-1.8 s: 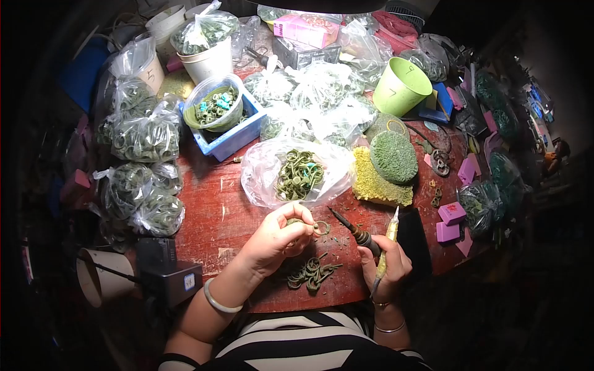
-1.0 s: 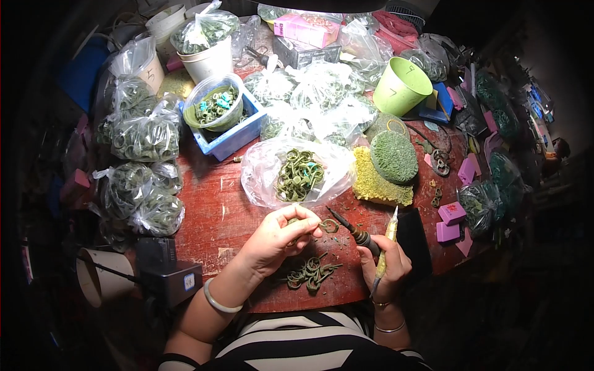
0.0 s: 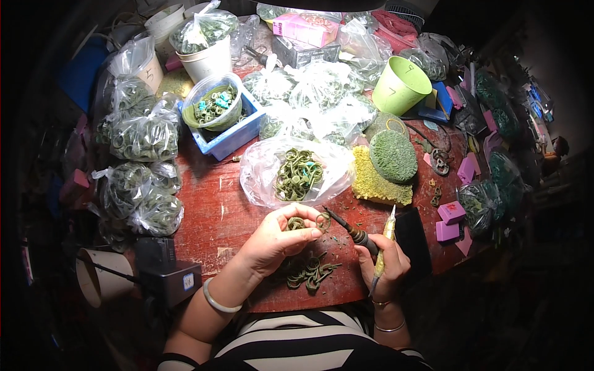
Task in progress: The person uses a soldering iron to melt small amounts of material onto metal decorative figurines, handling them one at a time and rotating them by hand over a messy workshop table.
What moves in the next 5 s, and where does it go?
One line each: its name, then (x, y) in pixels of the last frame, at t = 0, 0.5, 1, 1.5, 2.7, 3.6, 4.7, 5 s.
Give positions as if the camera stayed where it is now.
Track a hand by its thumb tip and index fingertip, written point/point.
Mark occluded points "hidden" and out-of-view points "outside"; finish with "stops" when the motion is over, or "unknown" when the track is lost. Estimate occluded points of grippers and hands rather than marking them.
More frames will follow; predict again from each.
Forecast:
black soldering iron: (358, 236) (360, 236) (358, 235) (344, 242) (388, 222) (362, 239) (355, 240) (354, 240)
yellow pen-shaped tool: (386, 242) (388, 242) (376, 238) (365, 240) (407, 239) (389, 245) (383, 243) (382, 243)
small olive-green ring figurine: (322, 221) (316, 221) (317, 228) (324, 239) (318, 225) (319, 220) stops
handful of olive-green ring figurines: (295, 224) (296, 225) (299, 229) (304, 237) (298, 228) (295, 225) stops
left hand: (319, 234)/(315, 221) (318, 235)/(314, 222) (321, 239)/(317, 230) (327, 246)/(326, 240) (322, 238)/(328, 218) (322, 235)/(325, 213) stops
right hand: (357, 245)/(371, 237) (357, 246)/(372, 237) (336, 250)/(360, 237) (332, 251)/(349, 240) (391, 232)/(404, 225) (359, 247)/(376, 239) (352, 248)/(368, 242) (352, 248)/(368, 242)

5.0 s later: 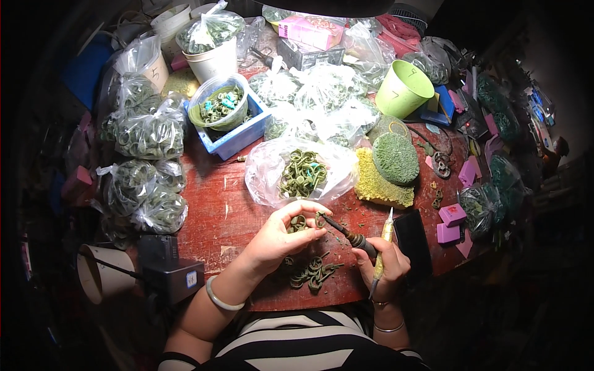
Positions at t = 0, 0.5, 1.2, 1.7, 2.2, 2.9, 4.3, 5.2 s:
handful of olive-green ring figurines: (297, 224) (298, 224) (296, 223) (295, 222) (296, 222) (296, 224) (298, 225) (305, 246)
left hand: (325, 235)/(328, 213) (325, 235)/(328, 213) (324, 233)/(326, 210) (322, 232)/(324, 210) (323, 233)/(324, 209) (324, 235)/(325, 210) (326, 237)/(326, 214) (318, 252)/(313, 244)

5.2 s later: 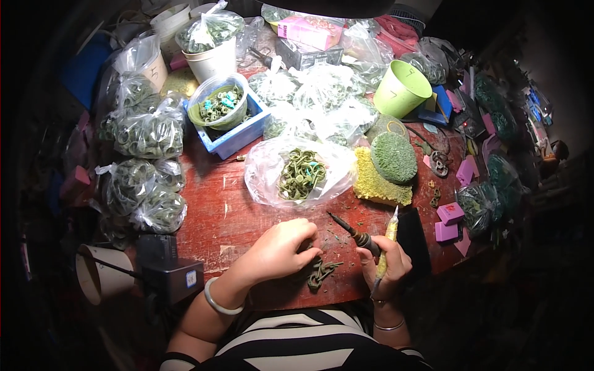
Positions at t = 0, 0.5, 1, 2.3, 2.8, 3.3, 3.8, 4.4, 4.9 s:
black soldering iron: (361, 239) (354, 228) (350, 236) (355, 254) (394, 214) (365, 236) (362, 237) (358, 236) (357, 235)
yellow pen-shaped tool: (388, 243) (375, 233) (368, 236) (373, 242) (412, 234) (390, 242) (389, 241) stops
small olive-green ring figurine: hidden (329, 237) (334, 250) (328, 239) (324, 218) (322, 219) (324, 218) (321, 214) (320, 214)
handful of olive-green ring figurines: (304, 245) (301, 228) (309, 245) (309, 238) (300, 224) stops
left hand: (318, 251)/(312, 243) (324, 231)/(319, 232) (332, 257)/(330, 252) (331, 249)/(330, 241) (325, 234)/(324, 219) (327, 235)/(328, 212) (325, 232)/(326, 209) stops
right hand: (357, 248)/(374, 240) (342, 238)/(359, 229) (339, 249)/(351, 235) (342, 257)/(355, 244) (393, 228)/(403, 219) (364, 242)/(379, 235) (360, 245)/(375, 238) stops

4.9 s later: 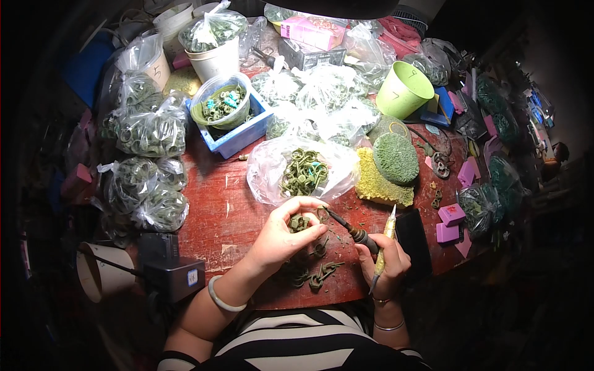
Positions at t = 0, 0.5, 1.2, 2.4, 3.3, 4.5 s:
black soldering iron: (358, 236) (359, 236) (359, 238) hidden (356, 239) (344, 238)
yellow pen-shaped tool: (386, 241) (387, 241) (387, 242) hidden (384, 242) (368, 239)
handful of olive-green ring figurines: (298, 224) (298, 223) (299, 224) (300, 225) (300, 225) (312, 244)
left hand: (325, 229)/(324, 207) (324, 229)/(325, 207) (326, 233)/(325, 207) (327, 233)/(328, 210) (325, 232)/(327, 209) (331, 255)/(327, 248)

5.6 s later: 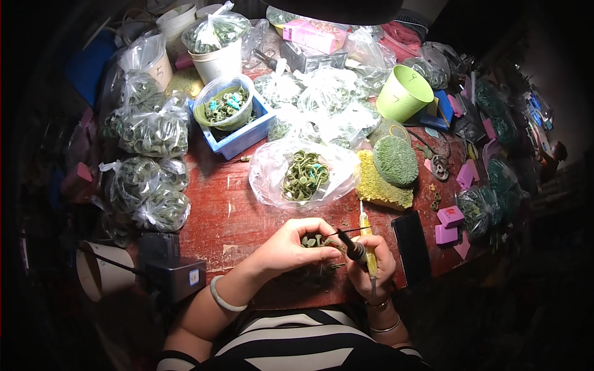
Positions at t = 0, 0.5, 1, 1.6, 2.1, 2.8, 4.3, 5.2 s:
black soldering iron: (355, 250) (390, 218) (371, 234) (365, 239) (361, 239) (408, 257) (385, 262) (383, 262)
yellow pen-shaped tool: (368, 243) (406, 236) (394, 243) (390, 244) (387, 243) (406, 247) (380, 250) (378, 249)
small olive-green ring figurine: (335, 242) (327, 221) (324, 220) (325, 219) (324, 221) (328, 223) (335, 236) (334, 235)
handful of olive-green ring figurines: (313, 241) (305, 227) (302, 226) (301, 227) (301, 226) (303, 228) (309, 239) (308, 238)
left hand: (337, 254)/(337, 245) (328, 237)/(326, 227) (327, 234)/(323, 223) (328, 233)/(326, 215) (329, 236)/(332, 211) (332, 239)/(338, 216) (337, 251)/(346, 230) (335, 249)/(344, 229)
right hand: (346, 254)/(357, 243) (387, 230)/(398, 221) (372, 241)/(385, 235) (361, 246)/(377, 240) (359, 247)/(373, 239) (377, 243)/(395, 221) (354, 247)/(359, 239) (358, 250)/(358, 237)

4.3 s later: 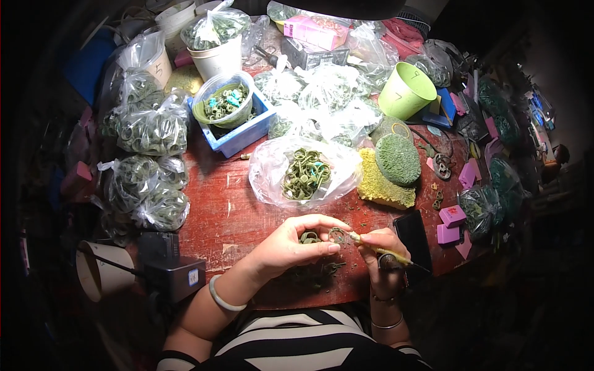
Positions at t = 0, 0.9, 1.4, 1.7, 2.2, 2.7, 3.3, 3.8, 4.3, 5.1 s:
black soldering iron: (386, 262) (385, 262) (383, 264) (382, 265) (380, 268) (378, 270) (377, 270) (388, 270) (399, 223) (365, 241)
yellow pen-shaped tool: (381, 250) (379, 248) (380, 251) (379, 251) (378, 253) (377, 255) (378, 254) (386, 254) (418, 235) (391, 240)
small olive-green ring figurine: (336, 236) (335, 235) (333, 233) (334, 234) (334, 234) (334, 234) (334, 234) (331, 231) (330, 228) (326, 224)
left hand: (338, 251)/(347, 229) (336, 249)/(345, 228) (337, 250)/(344, 227) (337, 250)/(344, 228) (337, 251)/(343, 230) (337, 251)/(342, 229) (337, 251)/(342, 230) (335, 249)/(339, 227) (335, 244)/(338, 223) (331, 238)/(332, 218)
right hand: (355, 247)/(361, 239) (359, 250)/(359, 237) (355, 250)/(360, 239) (352, 249)/(359, 242) (351, 249)/(358, 242) (354, 253)/(359, 241) (355, 254)/(359, 242) (362, 249)/(369, 239) (397, 235)/(409, 226) (361, 248)/(375, 238)

